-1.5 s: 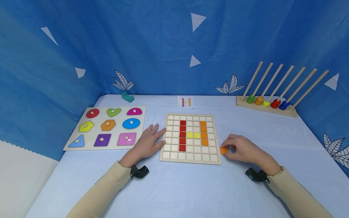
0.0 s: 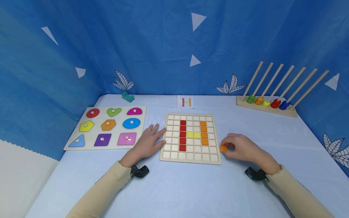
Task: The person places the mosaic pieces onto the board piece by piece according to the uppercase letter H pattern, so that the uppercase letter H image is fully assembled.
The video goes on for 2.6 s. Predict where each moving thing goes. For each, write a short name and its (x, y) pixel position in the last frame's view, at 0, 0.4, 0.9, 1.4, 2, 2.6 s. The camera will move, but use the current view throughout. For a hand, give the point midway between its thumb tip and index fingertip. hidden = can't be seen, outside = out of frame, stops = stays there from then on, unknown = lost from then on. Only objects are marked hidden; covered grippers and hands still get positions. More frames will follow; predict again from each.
orange square mosaic tile: (224, 148) (219, 146) (208, 147) (206, 148) stops
right hand: (223, 152) (217, 149) (207, 150) (205, 151) stops

